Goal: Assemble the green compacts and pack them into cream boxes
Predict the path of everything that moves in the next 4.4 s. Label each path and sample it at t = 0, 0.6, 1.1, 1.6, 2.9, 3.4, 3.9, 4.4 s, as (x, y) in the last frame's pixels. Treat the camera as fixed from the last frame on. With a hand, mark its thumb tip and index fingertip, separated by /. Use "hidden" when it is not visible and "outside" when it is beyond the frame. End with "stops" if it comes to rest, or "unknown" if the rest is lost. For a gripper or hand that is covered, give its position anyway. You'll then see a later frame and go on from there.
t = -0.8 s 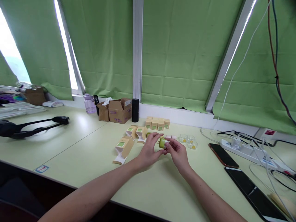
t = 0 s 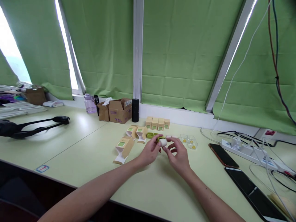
green compact lid: (161, 140) (161, 143) (161, 143) (161, 143) (160, 144) (160, 142) (165, 141) (166, 145)
white powder puff: (163, 142) (164, 146) (164, 146) (163, 146) (163, 146) (164, 144) (169, 140) (167, 142)
left hand: (163, 142)/(163, 136) (165, 145)/(167, 139) (165, 145)/(167, 138) (165, 144)/(167, 140) (166, 146)/(167, 139) (165, 146)/(166, 137) (160, 144)/(161, 134) (161, 149)/(168, 139)
right hand: (164, 147)/(166, 140) (166, 149)/(161, 142) (167, 149)/(161, 143) (167, 149)/(162, 142) (166, 150)/(161, 141) (166, 149)/(165, 140) (169, 141)/(168, 138) (170, 140)/(166, 145)

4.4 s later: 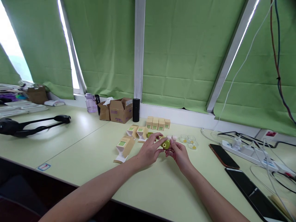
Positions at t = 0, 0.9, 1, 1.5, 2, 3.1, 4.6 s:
green compact lid: (166, 145) (163, 140) (162, 138) (160, 138) (158, 137) (159, 137) (162, 142)
white powder puff: (168, 142) (164, 145) (162, 143) (161, 142) (160, 142) (160, 141) (165, 145)
clear compact base: (193, 145) (193, 145) (193, 145) (192, 144) (176, 139) (167, 147) (166, 147)
left hand: (162, 149)/(169, 139) (165, 142)/(164, 141) (163, 140)/(163, 140) (161, 140)/(161, 140) (160, 139)/(159, 139) (160, 139)/(159, 139) (164, 145)/(162, 141)
right hand: (171, 139)/(166, 145) (175, 138)/(174, 140) (181, 138)/(181, 137) (190, 145)/(200, 141) (177, 139)/(176, 136) (164, 152)/(165, 141) (163, 150)/(167, 139)

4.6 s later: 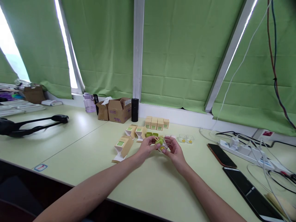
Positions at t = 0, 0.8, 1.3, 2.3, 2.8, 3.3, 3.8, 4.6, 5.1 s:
green compact lid: (160, 142) (161, 142) (162, 142) (165, 141) (163, 143) (160, 143) (161, 148) stops
clear compact base: (164, 147) (162, 148) (163, 146) (167, 142) (164, 145) (160, 147) (161, 153) stops
left hand: (163, 145)/(160, 140) (164, 147)/(162, 141) (163, 145)/(159, 138) (160, 141)/(160, 136) (165, 147)/(162, 137) (160, 149)/(160, 139) (160, 148)/(161, 138) (154, 138)/(154, 137) (141, 134)/(140, 128)
right hand: (162, 149)/(165, 139) (161, 150)/(163, 140) (162, 148)/(165, 138) (171, 142)/(167, 138) (166, 147)/(169, 136) (169, 144)/(172, 136) (172, 143)/(174, 136) stops

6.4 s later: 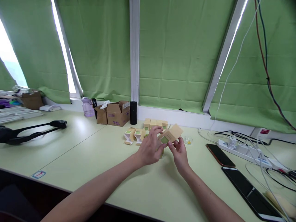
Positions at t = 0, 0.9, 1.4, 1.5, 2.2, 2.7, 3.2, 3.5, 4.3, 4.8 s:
cream box with green label: (169, 136) (156, 146) (147, 131) (149, 128) (157, 138) stops
left hand: (164, 144)/(164, 131) (151, 143)/(155, 142) (152, 140)/(149, 131) (152, 139)/(150, 131) (157, 141)/(153, 135) (159, 148)/(158, 138) (158, 145)/(158, 136) (159, 145)/(158, 137) (160, 146)/(159, 139) (160, 147)/(159, 137)
right hand: (169, 141)/(171, 136) (169, 149)/(169, 138) (169, 149)/(169, 138) (168, 149)/(169, 138) (168, 148)/(163, 140) (168, 147)/(164, 138) (166, 147)/(164, 138) stops

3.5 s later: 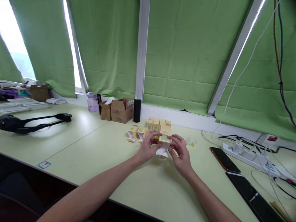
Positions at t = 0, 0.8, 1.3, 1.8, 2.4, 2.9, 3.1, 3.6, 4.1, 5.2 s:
left hand: (163, 144)/(162, 136) (165, 145)/(163, 138) (165, 146)/(163, 137) (168, 156)/(165, 134) (163, 146)/(162, 135) (163, 145)/(161, 136) (163, 145)/(161, 136) (163, 145)/(162, 136) (165, 146)/(164, 137) (165, 147)/(165, 136)

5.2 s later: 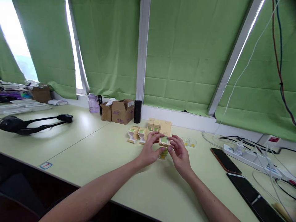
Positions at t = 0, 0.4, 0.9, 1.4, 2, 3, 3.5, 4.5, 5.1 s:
green compact lid: (164, 152) (164, 152) (164, 152) (163, 150) (170, 148) (170, 147) (176, 141) (171, 143) (166, 148)
clear compact base: (163, 157) (163, 157) (163, 157) (162, 156) (169, 152) (169, 152) (174, 145) (169, 146) (165, 151)
cream box with green label: (165, 136) (167, 133) (161, 132) (156, 135) (160, 149) (161, 150) (161, 150) (164, 155) (164, 156)
left hand: (165, 147)/(165, 136) (164, 147)/(165, 133) (160, 140)/(158, 131) (156, 139)/(151, 130) (156, 153)/(157, 142) (158, 141)/(160, 138) (154, 146)/(159, 137) (158, 149)/(164, 140) (157, 150)/(164, 140)
right hand: (169, 146)/(169, 139) (167, 149)/(168, 138) (165, 156)/(166, 138) (165, 156)/(162, 146) (175, 153)/(172, 146) (173, 152)/(172, 147) (176, 145)/(178, 140) (172, 148)/(172, 140) (169, 154)/(167, 147)

